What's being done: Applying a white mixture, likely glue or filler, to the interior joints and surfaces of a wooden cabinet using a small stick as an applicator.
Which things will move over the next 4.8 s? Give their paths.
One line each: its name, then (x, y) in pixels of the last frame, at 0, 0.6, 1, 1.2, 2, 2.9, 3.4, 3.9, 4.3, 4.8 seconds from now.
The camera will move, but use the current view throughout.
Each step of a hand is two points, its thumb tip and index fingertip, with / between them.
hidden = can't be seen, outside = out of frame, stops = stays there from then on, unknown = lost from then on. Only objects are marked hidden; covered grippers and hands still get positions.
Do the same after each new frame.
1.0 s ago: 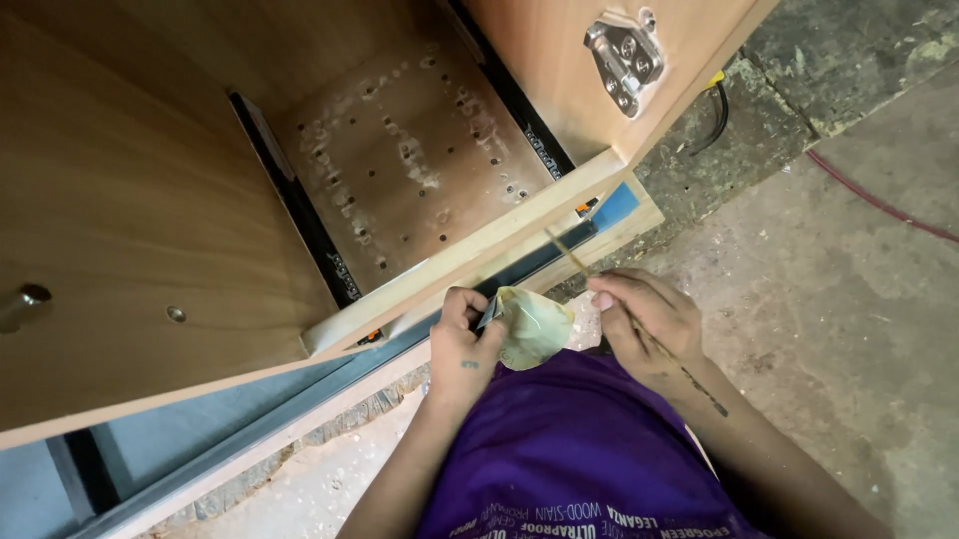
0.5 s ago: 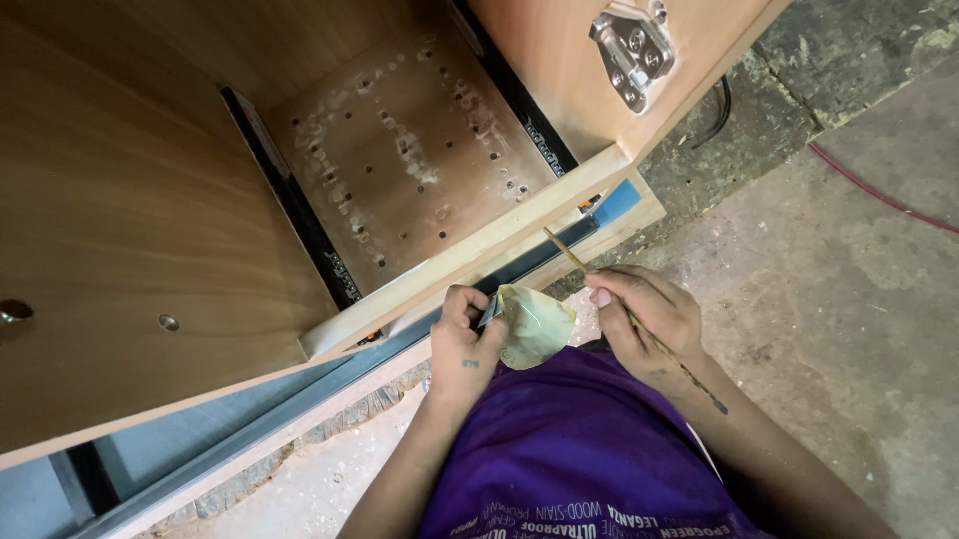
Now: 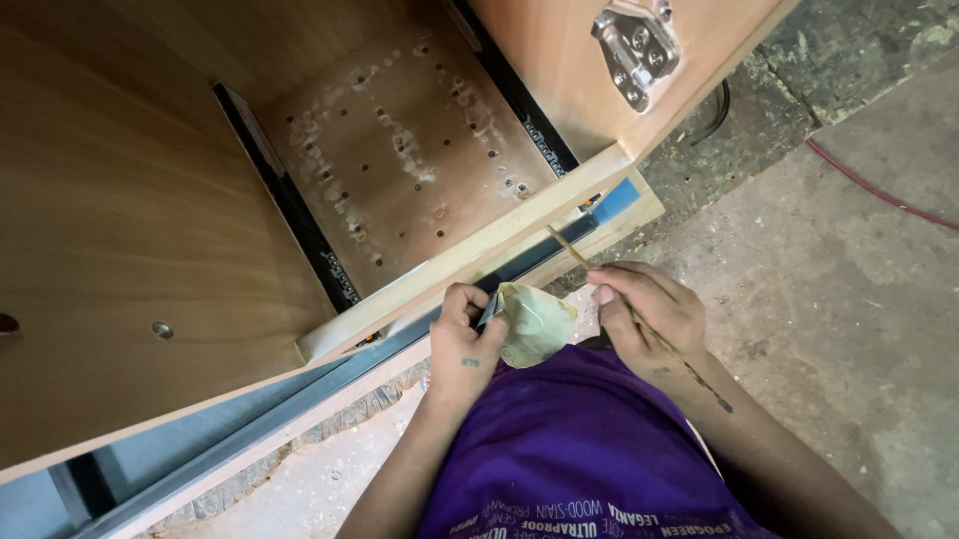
thin wooden applicator brush: (640, 319) (634, 318) (636, 319) (642, 316) (644, 334) (626, 310) (666, 332) (629, 316) (652, 310) (655, 315)
right hand: (602, 286)/(586, 279) (601, 285)/(584, 278) (603, 284)/(587, 277) (605, 284)/(588, 276) (613, 299)/(598, 292) (600, 271)/(584, 264) (633, 305)/(615, 299) (602, 284)/(587, 277) (608, 275)/(596, 267) (626, 308)/(616, 290)

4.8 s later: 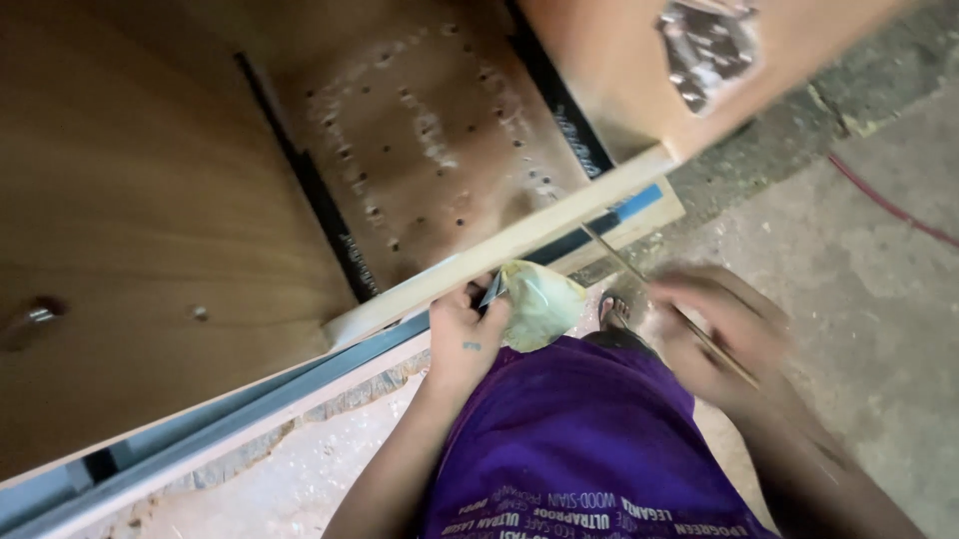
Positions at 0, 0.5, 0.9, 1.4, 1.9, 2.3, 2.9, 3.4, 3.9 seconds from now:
thin wooden applicator brush: (683, 317) (700, 343) (695, 325) (723, 289) (709, 300) (646, 268) (488, 213) (491, 211) (519, 224)
pale green plastic cup of mixture: (539, 304) (537, 286) (512, 276) (498, 241) (495, 246) (486, 276) (504, 319) (498, 322) (494, 323)
left hand: (499, 296)/(495, 293) (497, 274)/(478, 266) (474, 255)/(454, 264) (463, 263)/(447, 254) (461, 253)/(447, 259) (454, 253)/(440, 274) (461, 328)/(456, 325) (458, 332)/(445, 325) (457, 330)/(443, 322)
right hand: (654, 309)/(645, 290) (636, 319)/(609, 314) (625, 309)/(605, 302) (663, 286)/(646, 280) (669, 302)/(649, 299) (634, 283)/(621, 263) (474, 209)/(457, 180) (480, 214)/(460, 188) (497, 220)/(475, 198)

